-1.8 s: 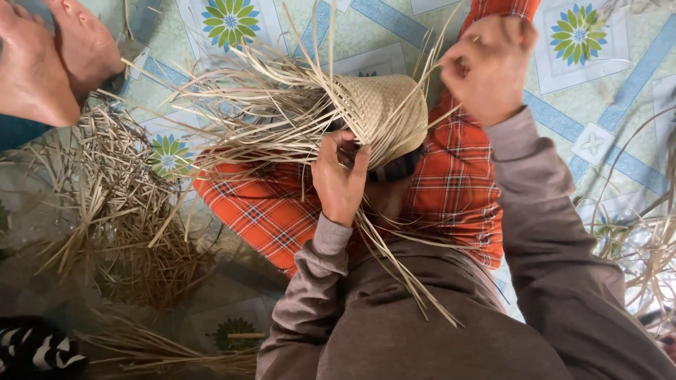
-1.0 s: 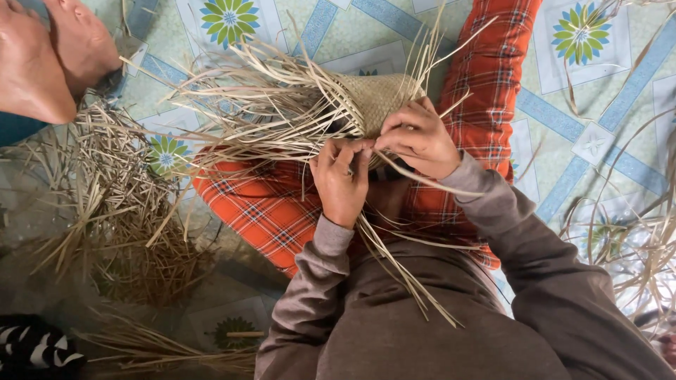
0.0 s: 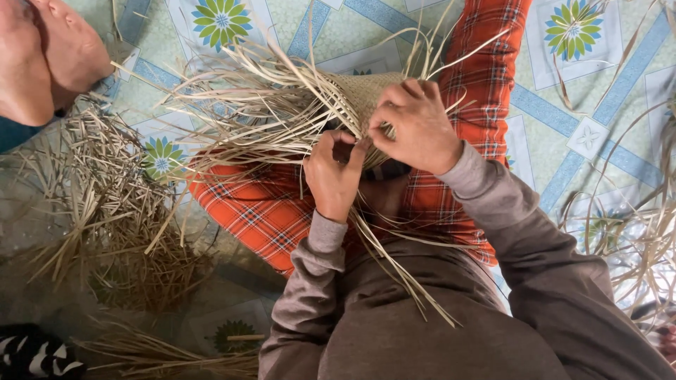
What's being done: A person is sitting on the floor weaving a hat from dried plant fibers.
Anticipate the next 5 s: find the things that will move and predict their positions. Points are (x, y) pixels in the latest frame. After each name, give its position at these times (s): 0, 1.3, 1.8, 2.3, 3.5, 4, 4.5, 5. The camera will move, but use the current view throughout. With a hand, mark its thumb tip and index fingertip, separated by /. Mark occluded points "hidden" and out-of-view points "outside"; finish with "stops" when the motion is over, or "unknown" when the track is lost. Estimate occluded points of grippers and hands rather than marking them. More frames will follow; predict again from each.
partly woven straw hat: (361, 114) (362, 117) (358, 119) (359, 131) (359, 122) (358, 128) (370, 131) (366, 130)
left hand: (366, 143)/(352, 143) (360, 143)/(358, 144) (361, 141)/(354, 143) (353, 154)/(345, 150) (365, 154)/(352, 153) (367, 156)/(357, 153) (362, 155)/(349, 149) (359, 157)/(354, 151)
right hand: (375, 123)/(384, 125) (371, 128)/(362, 131) (362, 133)/(373, 130) (448, 43)/(453, 44) (370, 136)/(361, 137) (370, 144)/(377, 144) (429, 66)/(434, 78) (478, 46)/(464, 35)

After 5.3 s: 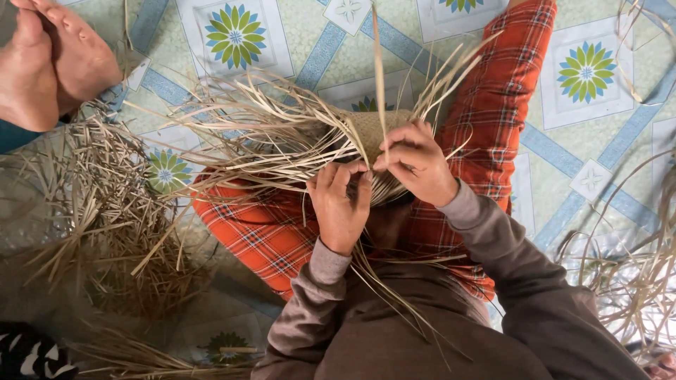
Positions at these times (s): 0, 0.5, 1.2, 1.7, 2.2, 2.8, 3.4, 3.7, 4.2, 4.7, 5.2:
left hand: (367, 173)/(366, 171) (362, 174)/(366, 171) (368, 170)/(363, 169) (362, 172)/(356, 159) (368, 166)/(366, 165) (376, 170)/(366, 162) (369, 169)/(359, 162) (370, 166)/(362, 159) (369, 165)/(368, 160) (372, 166)/(363, 161) (369, 163)/(363, 162)
right hand: (382, 155)/(376, 164) (378, 156)/(372, 158) (377, 156)/(382, 155) (507, 58)/(504, 67) (382, 155)/(379, 169) (375, 152)/(379, 151) (430, 94)/(438, 100) (475, 54)/(478, 60) (381, 147)/(382, 157) (375, 146)/(372, 146) (382, 143)/(389, 142)

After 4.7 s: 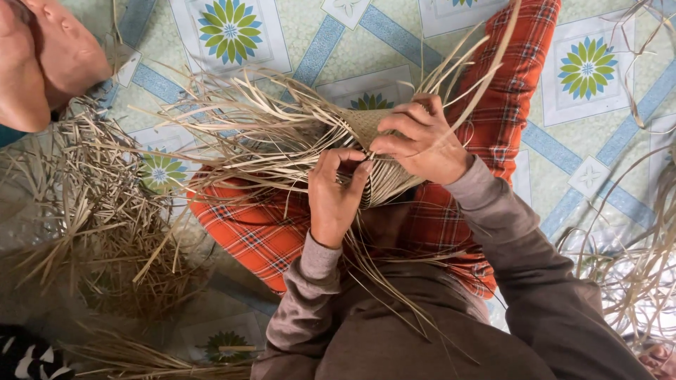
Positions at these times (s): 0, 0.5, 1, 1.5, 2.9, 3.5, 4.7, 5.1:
partly woven straw hat: (372, 148) (373, 147) (380, 149) (374, 155) (378, 161) (367, 161) (382, 159) (380, 159)
left hand: (370, 161)/(362, 156) (368, 158)/(361, 157) (365, 157)/(352, 148) (366, 156)/(346, 143) (359, 156)/(347, 138) (310, 143)/(311, 115) (334, 149)/(353, 139) (339, 152)/(351, 141)
right hand: (374, 141)/(371, 140) (380, 137)/(387, 136) (478, 31)/(483, 38) (383, 101)/(373, 98) (387, 123)/(383, 120) (356, 170)/(357, 111) (398, 119)/(383, 94) (396, 118)/(386, 110)

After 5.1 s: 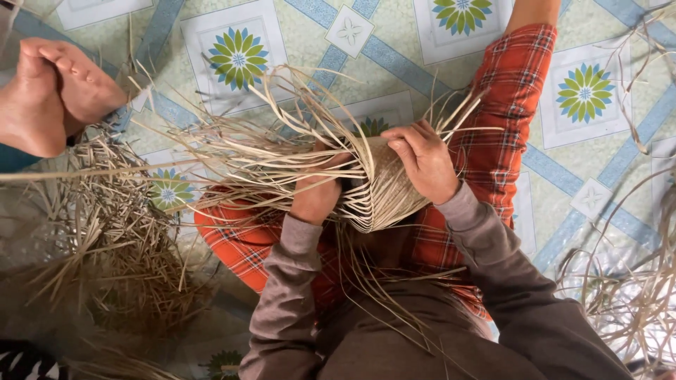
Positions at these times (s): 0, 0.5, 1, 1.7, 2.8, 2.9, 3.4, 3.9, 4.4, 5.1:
left hand: (339, 169)/(350, 159) (325, 182)/(333, 179) (330, 189)/(321, 172) (362, 173)/(354, 171) (364, 164)/(357, 159) (363, 165)/(357, 162) (366, 167)/(361, 166) (360, 165)/(345, 157) (362, 170)/(358, 167) (357, 171)/(353, 166)
right hand: (392, 139)/(383, 131) (386, 137)/(387, 139) (385, 136)/(387, 137) (373, 159)/(373, 162) (373, 150)/(363, 156) (370, 157)/(369, 157) (376, 148)/(378, 149) (445, 77)/(446, 84) (386, 140)/(383, 141) (369, 154)/(366, 156)

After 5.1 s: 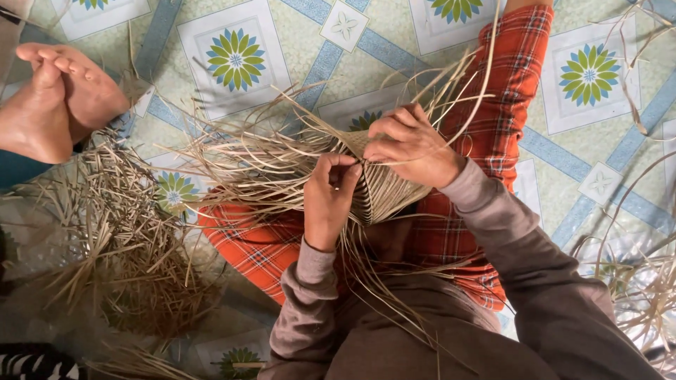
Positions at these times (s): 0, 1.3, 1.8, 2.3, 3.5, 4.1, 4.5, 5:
right hand: (369, 150)/(366, 151) (486, 27)/(489, 35) (390, 120)/(390, 120) (371, 151)/(368, 148) (499, 30)/(498, 38) (378, 150)/(372, 153) (368, 153)/(363, 145) (373, 150)/(378, 149)

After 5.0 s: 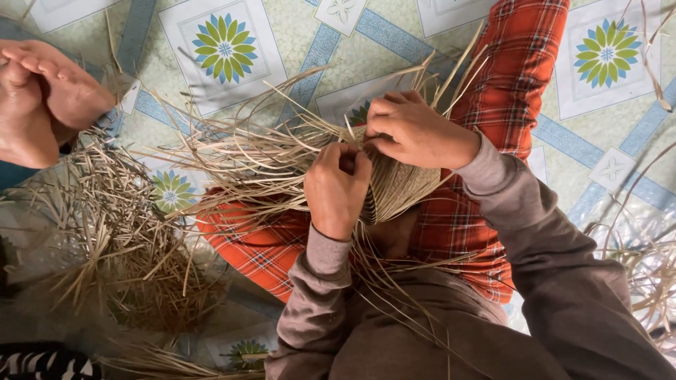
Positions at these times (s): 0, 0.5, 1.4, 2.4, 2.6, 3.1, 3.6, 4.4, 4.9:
left hand: (359, 155)/(356, 154) (354, 157)/(347, 154) (340, 168)/(342, 160) (323, 165)/(351, 151) (322, 159)/(357, 152) (346, 168)/(346, 158) (339, 155)/(338, 157) (353, 154)/(346, 155) (352, 154)/(349, 151)
right hand: (375, 142)/(380, 140) (488, 25)/(489, 33) (359, 153)/(371, 148) (372, 145)/(378, 137) (370, 139)/(369, 129) (364, 145)/(363, 139) (365, 139)/(370, 139) (366, 140)/(358, 144) (361, 142)/(354, 139)

